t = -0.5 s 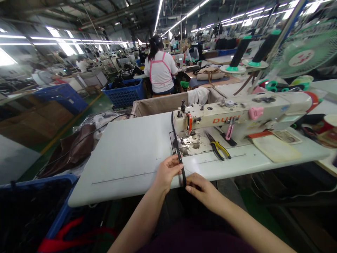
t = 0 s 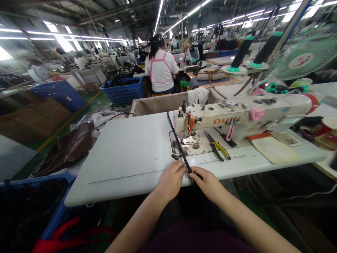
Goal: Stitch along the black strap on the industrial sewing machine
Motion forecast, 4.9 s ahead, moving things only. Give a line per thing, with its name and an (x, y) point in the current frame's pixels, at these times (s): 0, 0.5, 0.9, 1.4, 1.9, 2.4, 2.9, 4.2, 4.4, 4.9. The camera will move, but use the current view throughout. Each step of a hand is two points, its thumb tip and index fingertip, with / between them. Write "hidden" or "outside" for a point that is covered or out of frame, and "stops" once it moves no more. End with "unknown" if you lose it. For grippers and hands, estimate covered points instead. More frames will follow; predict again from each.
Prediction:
left hand: (182, 172)/(189, 167) (172, 167)/(170, 151) (188, 170)/(185, 153) (177, 155)/(168, 143) (184, 158)/(177, 144) (183, 156)/(180, 144) (182, 153)/(181, 143) (181, 153)/(180, 145) (181, 154)/(180, 145) (181, 154)/(182, 147)
right hand: (190, 173)/(191, 179) (190, 165)/(187, 163) (191, 163)/(187, 161) (191, 164)/(188, 161) (189, 165)/(186, 155) (188, 162)/(187, 154) (187, 161)/(186, 155) (190, 167)/(187, 157) (189, 166)/(187, 157) (189, 163)/(187, 156)

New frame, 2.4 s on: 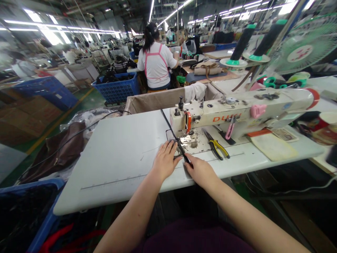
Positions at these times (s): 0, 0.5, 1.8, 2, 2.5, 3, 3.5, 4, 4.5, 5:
black strap: (181, 148) (182, 149) (182, 149) (182, 149) (182, 148) (181, 148) (184, 153) (185, 156) (184, 154) (183, 151)
left hand: (180, 156)/(177, 143) (180, 153)/(178, 142) (178, 152)/(178, 144) (178, 154)/(178, 144) (178, 154)/(180, 146) (178, 154)/(183, 149) (178, 154)/(182, 148) (177, 155)/(182, 150) (178, 155)/(182, 149) (177, 154)/(181, 146)
right hand: (186, 162)/(184, 154) (185, 161)/(184, 154) (188, 167)/(185, 156) (187, 166)/(185, 157) (187, 163)/(184, 155) (186, 161)/(183, 151) (188, 163)/(188, 162) (189, 172)/(187, 164) (189, 173)/(186, 161) (188, 169)/(185, 159)

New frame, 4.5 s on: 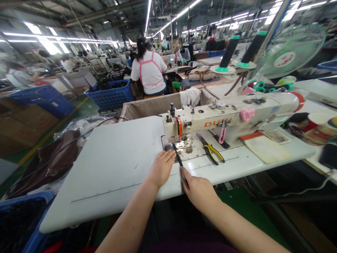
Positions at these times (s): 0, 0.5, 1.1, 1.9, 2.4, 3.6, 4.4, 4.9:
black strap: (179, 160) (178, 157) (180, 165) (182, 164) (184, 171) (186, 176) (185, 176) (183, 175)
left hand: (173, 161)/(177, 154) (172, 160)/(176, 152) (179, 171)/(182, 159) (174, 162)/(180, 158) (177, 161)/(181, 159) stops
right hand: (184, 180)/(182, 167) (183, 175)/(181, 165) (183, 173)/(180, 162) (179, 180)/(190, 183) (189, 192)/(190, 204) (190, 200)/(194, 214) (200, 177)/(199, 184) (212, 110)/(212, 102)

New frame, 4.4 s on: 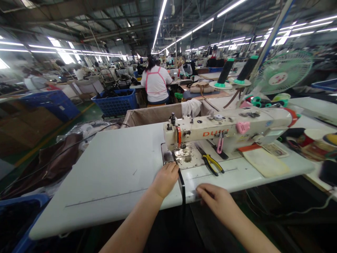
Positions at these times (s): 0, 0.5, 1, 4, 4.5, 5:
right hand: (198, 186)/(197, 194) (210, 121)/(210, 114) (212, 150)/(208, 146) unknown

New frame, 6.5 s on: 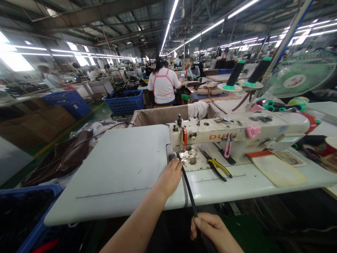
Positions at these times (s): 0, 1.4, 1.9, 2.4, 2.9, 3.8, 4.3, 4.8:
black strap: (187, 185) (186, 175) (190, 186) (188, 186) (188, 188) (188, 187) (189, 192) (189, 190)
left hand: (181, 170)/(183, 164) (181, 172)/(183, 172) (180, 171)/(183, 168) (180, 171)/(182, 161) (180, 171)/(184, 165) (180, 172)/(183, 167) stops
right hand: (193, 216)/(193, 235) (188, 188)/(183, 188) (191, 212)/(191, 202) (192, 207)/(193, 225) (191, 207)/(192, 233) (192, 208)/(188, 217) (195, 215)/(193, 239) (194, 218)/(195, 243)

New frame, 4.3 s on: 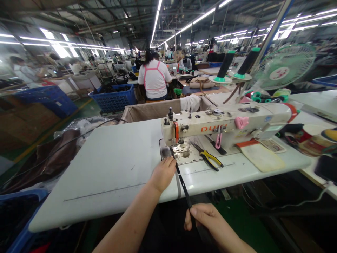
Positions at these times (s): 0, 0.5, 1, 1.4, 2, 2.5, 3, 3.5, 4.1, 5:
right hand: (188, 205)/(187, 226) (188, 207)/(188, 229) (186, 209)/(187, 229) (186, 210)/(186, 228) (187, 201)/(182, 204) (188, 203)/(188, 220) (188, 205)/(188, 222) (188, 206)/(188, 223) (187, 208)/(190, 221) (188, 206)/(188, 222)

